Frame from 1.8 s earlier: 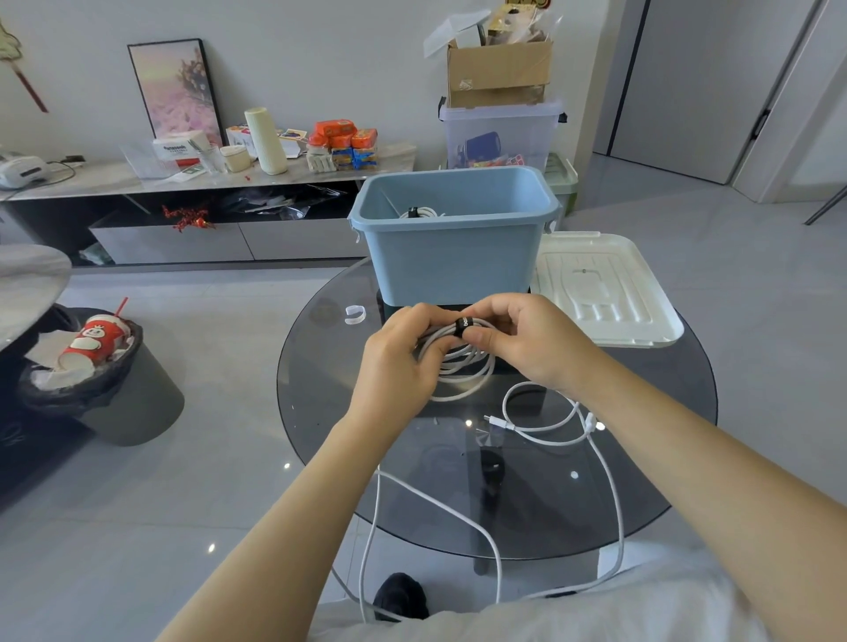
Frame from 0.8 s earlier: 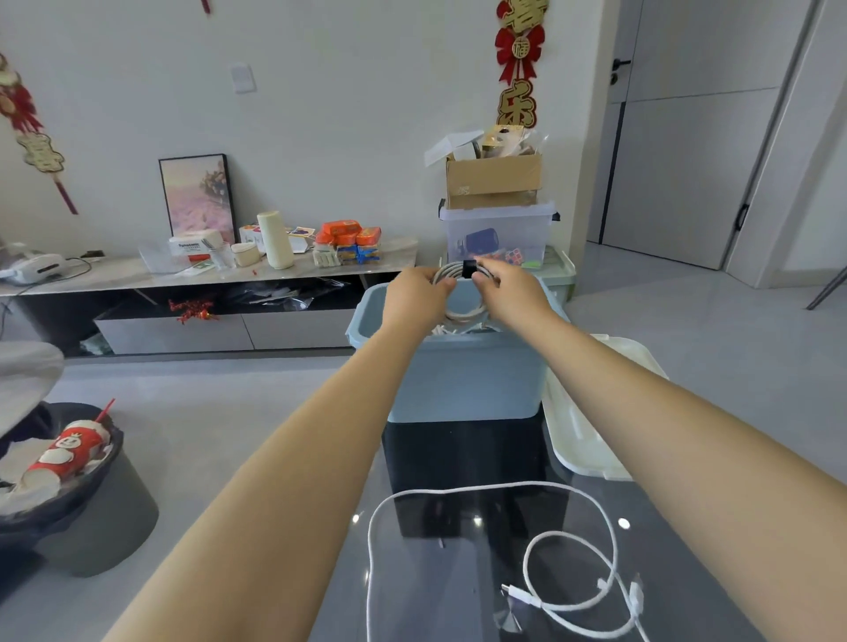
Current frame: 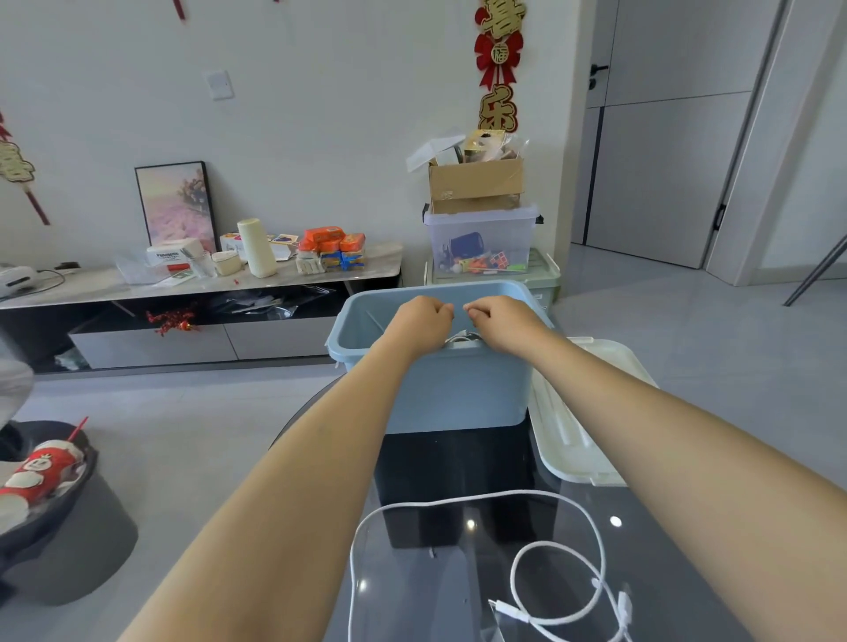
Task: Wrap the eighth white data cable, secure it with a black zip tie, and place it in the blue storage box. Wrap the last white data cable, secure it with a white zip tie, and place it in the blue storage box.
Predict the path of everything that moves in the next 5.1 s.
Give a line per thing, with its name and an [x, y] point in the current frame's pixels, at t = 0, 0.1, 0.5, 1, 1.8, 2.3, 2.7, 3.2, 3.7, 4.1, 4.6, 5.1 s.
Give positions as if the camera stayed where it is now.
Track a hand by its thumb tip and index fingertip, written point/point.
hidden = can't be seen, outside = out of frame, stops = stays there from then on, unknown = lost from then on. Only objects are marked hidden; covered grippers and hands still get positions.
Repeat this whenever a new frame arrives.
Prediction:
long white data cable: [549, 563] [549, 563] [549, 563] [546, 603] [505, 527] [416, 542] [513, 594] [509, 603] [505, 596] [476, 561] [419, 529] [504, 518]
left hand: [446, 305]/[451, 326] [446, 300]/[448, 320] [450, 429]/[463, 432] [504, 616]/[510, 611] [396, 465]/[426, 470] [365, 450]/[379, 425] [416, 514]/[438, 548] [366, 457]/[366, 464] [407, 490]/[425, 504] [415, 506]/[442, 516] [340, 441]/[388, 463] [422, 532]/[448, 563]
right hand: [474, 309]/[468, 317] [474, 304]/[466, 299] [484, 434]/[472, 433] [535, 640]/[538, 623] [493, 466]/[488, 498] [422, 560]/[416, 569] [470, 502]/[480, 518] [441, 498]/[444, 565] [440, 524]/[444, 555] [464, 468]/[471, 516] [431, 577]/[436, 596] [449, 513]/[479, 508]

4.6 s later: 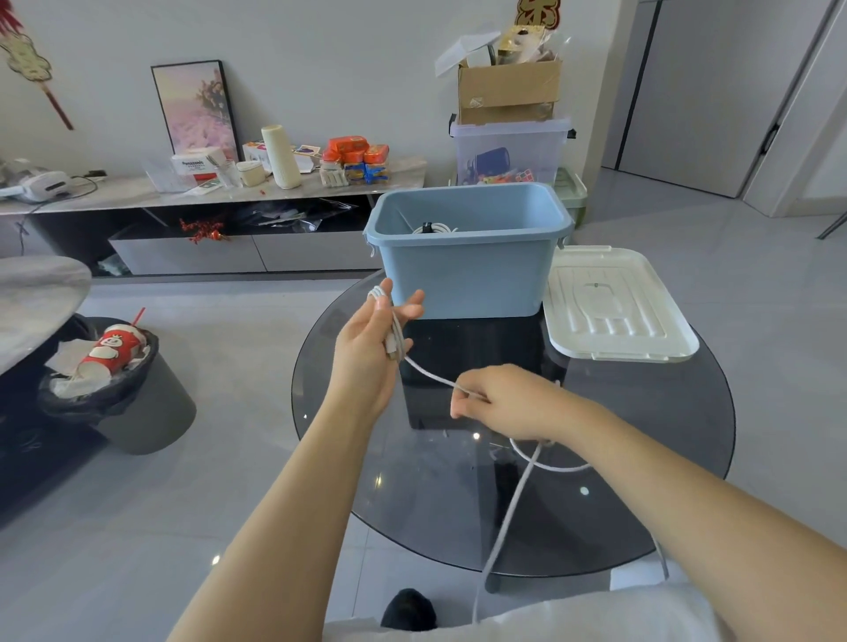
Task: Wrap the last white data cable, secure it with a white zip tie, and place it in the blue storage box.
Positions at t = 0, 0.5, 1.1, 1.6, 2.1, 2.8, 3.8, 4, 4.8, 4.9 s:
long white data cable: [443, 381] [513, 379] [444, 357] [399, 359] [438, 381] [389, 343] [430, 345] [385, 341] [361, 342] [373, 345]
left hand: [386, 296]/[426, 310] [449, 371]/[468, 393] [396, 311]/[392, 291] [356, 290]/[377, 284] [446, 362]/[461, 390] [365, 303]/[380, 301] [420, 306]/[419, 314] [361, 302]/[372, 294] [339, 311]/[352, 306] [363, 310]/[377, 315]
right hand: [455, 400]/[459, 413] [472, 352]/[496, 356] [452, 372]/[456, 395] [432, 395]/[443, 419] [468, 351]/[488, 355] [477, 414]/[469, 434] [480, 358]/[500, 378] [482, 359]/[483, 380] [462, 402]/[446, 427] [457, 393]/[450, 413]

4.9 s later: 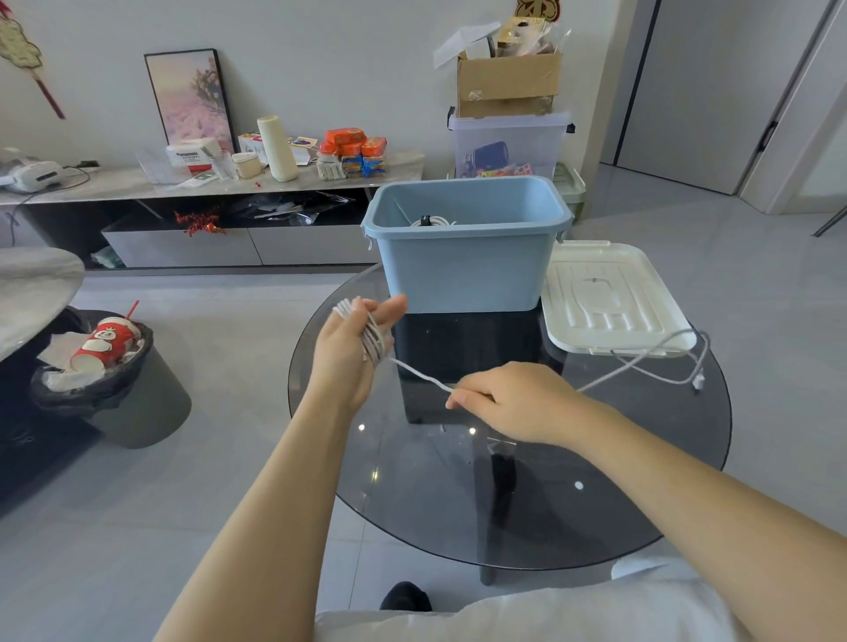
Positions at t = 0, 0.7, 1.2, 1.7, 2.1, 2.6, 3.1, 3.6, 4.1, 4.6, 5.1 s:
long white data cable: [371, 338] [443, 337] [413, 334] [444, 347] [416, 338] [438, 370] [460, 355] [418, 331] [440, 337] [467, 366] [465, 371]
left hand: [360, 303]/[375, 307] [436, 296]/[463, 291] [413, 310]/[439, 313] [436, 310]/[475, 312] [398, 299]/[425, 290] [445, 360]/[448, 389] [443, 311]/[455, 333] [388, 304]/[386, 314] [404, 293]/[408, 326] [446, 311]/[439, 348] [448, 315]/[444, 354]
right hand: [456, 386]/[448, 406] [489, 336]/[486, 376] [451, 377]/[458, 386] [497, 323]/[482, 349] [459, 397]/[451, 403] [487, 352]/[484, 361] [487, 350]/[513, 392] [480, 328]/[457, 354] [476, 354]/[465, 333] [485, 318]/[457, 324] [476, 330]/[452, 345]

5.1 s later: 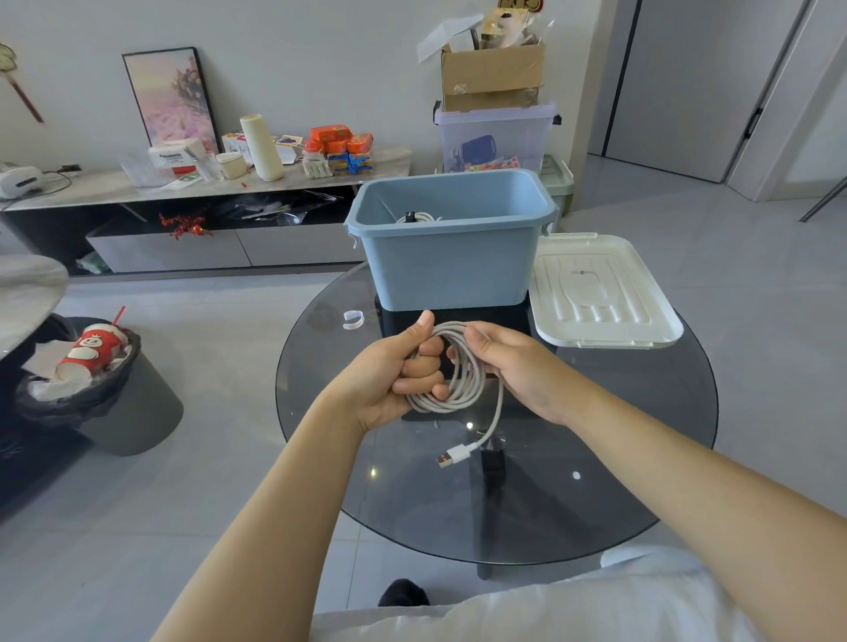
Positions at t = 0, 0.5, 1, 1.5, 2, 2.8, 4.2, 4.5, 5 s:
long white data cable: [450, 368] [471, 365] [490, 331] [484, 330] [459, 338] [435, 351] [432, 365] [402, 363] [360, 363]
left hand: [431, 313]/[428, 351] [447, 309]/[456, 355] [481, 363]/[489, 380] [455, 345]/[458, 352] [423, 319]/[439, 333] [407, 336]/[412, 334] [413, 331]/[406, 346] [385, 337]/[386, 351] [330, 342]/[331, 359]
right hand: [460, 326]/[437, 342] [472, 301]/[460, 335] [514, 280]/[500, 311] [516, 289]/[495, 315] [495, 301]/[472, 323] [448, 311]/[432, 321] [433, 318]/[431, 321] [414, 320]/[404, 337] [374, 323]/[356, 339]

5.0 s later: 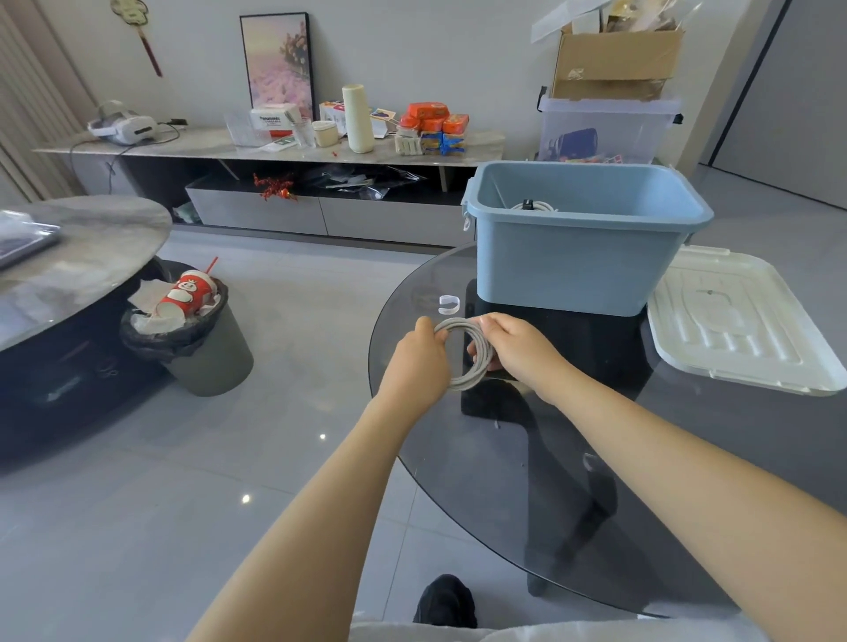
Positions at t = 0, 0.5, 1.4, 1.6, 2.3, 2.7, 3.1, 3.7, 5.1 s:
long white data cable: [463, 353] [435, 349] [638, 411] [657, 417] [648, 417] [647, 407] [625, 384] [594, 397] [622, 407]
white cable tie strap: [449, 304] [452, 309] [661, 351] [666, 354] [661, 353] [663, 354] [628, 353] [602, 364] [630, 369]
left hand: [438, 326]/[435, 344] [409, 326]/[406, 340] [623, 365]/[612, 383] [650, 368]/[633, 385] [655, 379]/[627, 382] [657, 371]/[673, 346] [620, 340]/[621, 344] [593, 350]/[588, 374] [617, 358]/[621, 376]
right hand: [484, 314]/[461, 328] [458, 310]/[456, 316] [670, 325]/[656, 336] [676, 324]/[665, 334] [658, 324]/[650, 333] [655, 323]/[643, 335] [649, 350]/[634, 332] [606, 386]/[603, 378] [629, 348]/[627, 353]

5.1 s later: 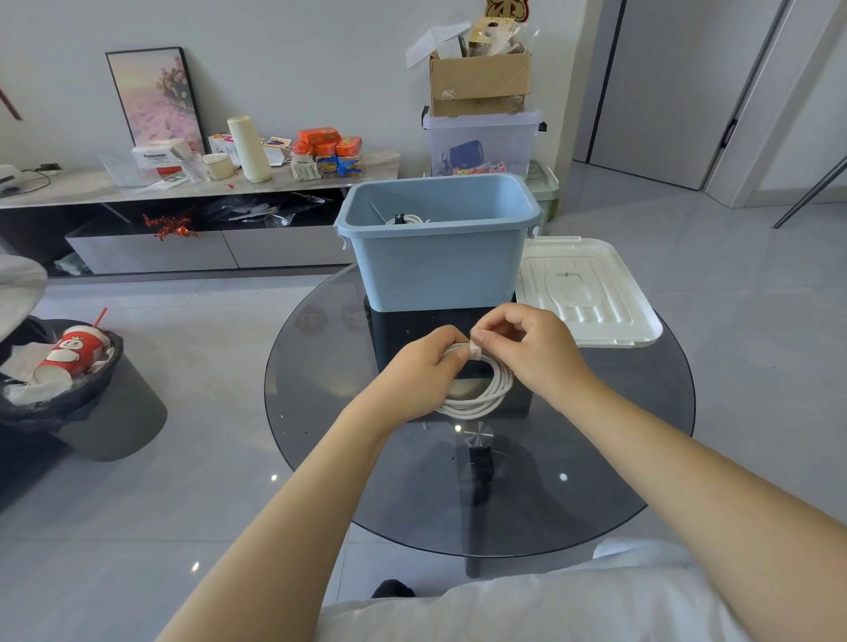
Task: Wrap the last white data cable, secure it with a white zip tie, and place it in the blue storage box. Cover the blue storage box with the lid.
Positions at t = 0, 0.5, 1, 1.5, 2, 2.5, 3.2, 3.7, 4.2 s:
long white data cable: [476, 384] [469, 375] [459, 307] [460, 203] [463, 276] [488, 273] [459, 258] stops
white cable tie strap: [475, 349] [472, 341] [480, 281] [485, 169] hidden hidden [508, 185] [508, 185] hidden
white storage box lid: [586, 290] [586, 290] [586, 290] [586, 290] [586, 290] [586, 290] [568, 291] [601, 247] [589, 122]
left hand: [466, 343]/[471, 357] [464, 332]/[457, 310] [446, 299]/[433, 266] [449, 184]/[456, 179] [465, 230]/[462, 233] [483, 178]/[491, 183] [598, 340]/[596, 336] [633, 267]/[636, 272] [558, 19]/[564, 19]
right hand: [475, 332]/[472, 336] [472, 325]/[455, 328] [481, 279]/[480, 270] [481, 165]/[492, 186] [491, 214]/[486, 214] [513, 181]/[503, 191] [651, 331]/[637, 321] [690, 238]/[689, 226] [628, 6]/[635, 36]

